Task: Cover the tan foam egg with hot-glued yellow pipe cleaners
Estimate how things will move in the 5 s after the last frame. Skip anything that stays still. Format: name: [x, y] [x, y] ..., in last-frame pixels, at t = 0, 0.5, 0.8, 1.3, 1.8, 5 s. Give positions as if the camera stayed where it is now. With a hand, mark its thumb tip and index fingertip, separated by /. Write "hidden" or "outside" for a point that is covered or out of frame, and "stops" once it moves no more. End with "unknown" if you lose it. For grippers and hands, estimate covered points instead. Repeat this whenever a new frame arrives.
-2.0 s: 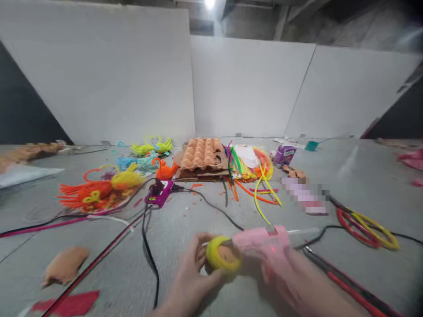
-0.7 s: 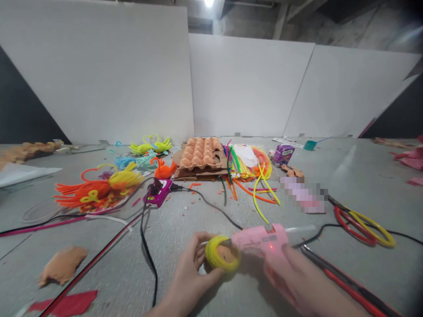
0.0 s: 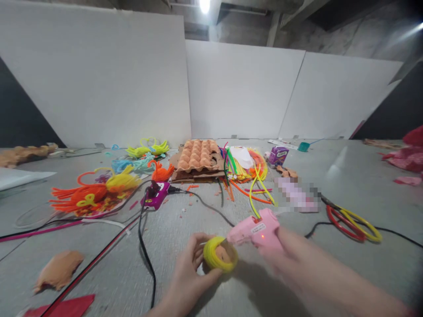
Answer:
tan foam egg wrapped in yellow pipe cleaners: [220, 255] [220, 256] [226, 266] [222, 269] [218, 275] [195, 274]
pink hot glue gun: [260, 232] [293, 215] [253, 215] [244, 223] stops
red and black utility knife: [338, 281] [338, 281] [338, 281] [338, 281] hidden [240, 262]
left hand: [220, 270]/[214, 244] [220, 270]/[212, 244] [225, 285]/[217, 249] [212, 278]/[214, 243] [210, 268]/[218, 247] [195, 248]/[214, 257]
right hand: [254, 246]/[268, 259] [278, 218]/[286, 236] [251, 215]/[249, 225] [293, 251]/[287, 239] unknown

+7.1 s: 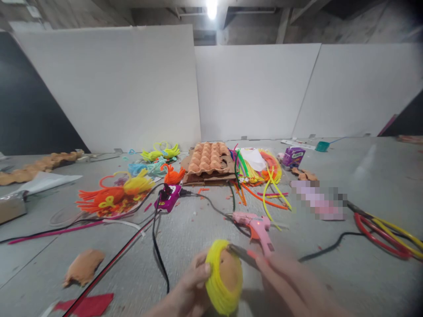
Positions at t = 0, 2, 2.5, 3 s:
tan foam egg wrapped in yellow pipe cleaners: [224, 276] [219, 252] [222, 258] [150, 188]
red and black utility knife: [263, 267] hidden hidden [373, 267]
left hand: [211, 268]/[222, 256] [223, 263]/[217, 239] [228, 275]/[215, 238] [170, 195]/[161, 182]

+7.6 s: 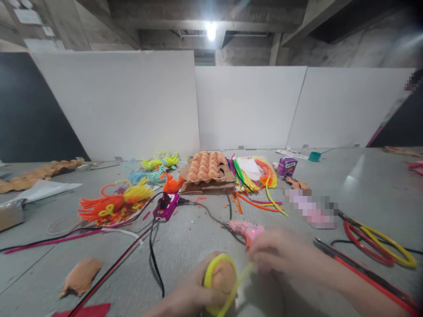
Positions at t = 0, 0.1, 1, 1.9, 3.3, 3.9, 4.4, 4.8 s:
tan foam egg wrapped in yellow pipe cleaners: [221, 282] [221, 282] [221, 284] [218, 282] [225, 295] stops
yellow pipe cleaner: [245, 274] [247, 265] [236, 252] [289, 271] [292, 243] [293, 249] [292, 252] [294, 253]
left hand: [225, 306]/[229, 262] [225, 306]/[229, 264] outside/[229, 275] [230, 311]/[230, 267] [225, 286]/[242, 270] [228, 294]/[239, 278] [223, 276]/[237, 273] [229, 280]/[238, 271]
right hand: [252, 256]/[253, 269] [250, 247]/[254, 264] [245, 245]/[236, 251] [226, 296]/[228, 302] [244, 260]/[228, 266] [240, 273]/[232, 274] [237, 275]/[231, 272] [234, 277]/[229, 270]

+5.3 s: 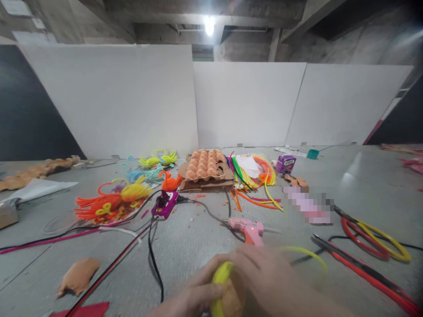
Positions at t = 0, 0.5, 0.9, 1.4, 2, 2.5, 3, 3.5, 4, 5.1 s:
tan foam egg wrapped in yellow pipe cleaners: [227, 291] [226, 285] [225, 287] [223, 283] [224, 287] [220, 282] [214, 266] [215, 267] [213, 269] [220, 284]
yellow pipe cleaner: [292, 249] [293, 251] [294, 261] [296, 262] [296, 269] [298, 275] hidden hidden hidden [244, 289]
left hand: [226, 290]/[237, 268] [220, 293]/[227, 252] [219, 296]/[226, 259] [218, 298]/[219, 250] [217, 307]/[224, 261] [213, 295]/[220, 256] [206, 270]/[208, 241] [208, 277]/[209, 244] [210, 284]/[214, 245] [222, 307]/[228, 263]
right hand: [240, 266]/[226, 263] [245, 263]/[236, 270] [237, 274]/[227, 275] [250, 264]/[226, 261] [254, 269]/[238, 279] [251, 265]/[231, 268] [246, 263]/[234, 266] [241, 273]/[230, 279] [242, 274]/[228, 278] [226, 289]/[214, 271]

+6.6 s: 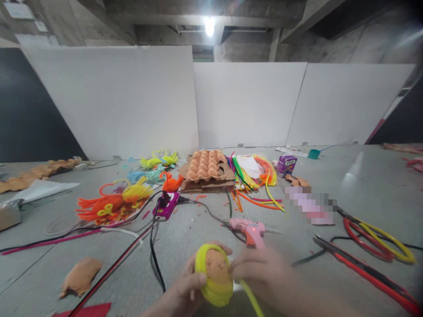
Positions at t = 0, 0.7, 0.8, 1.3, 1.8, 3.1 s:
tan foam egg wrapped in yellow pipe cleaners: [214, 275] [215, 275] [215, 276] [217, 276] [217, 280] [48, 178]
yellow pipe cleaner: [250, 294] [252, 294] [253, 295] [296, 248] [332, 254] [344, 265]
left hand: [208, 277]/[222, 251] [210, 276]/[222, 252] [209, 278]/[221, 251] [206, 270]/[224, 253] [208, 274]/[226, 245] [11, 190]/[57, 163]
right hand: [238, 276]/[227, 286] [239, 275]/[228, 281] [245, 274]/[230, 275] [307, 246]/[281, 234] [327, 234]/[306, 235] [311, 233]/[314, 231]

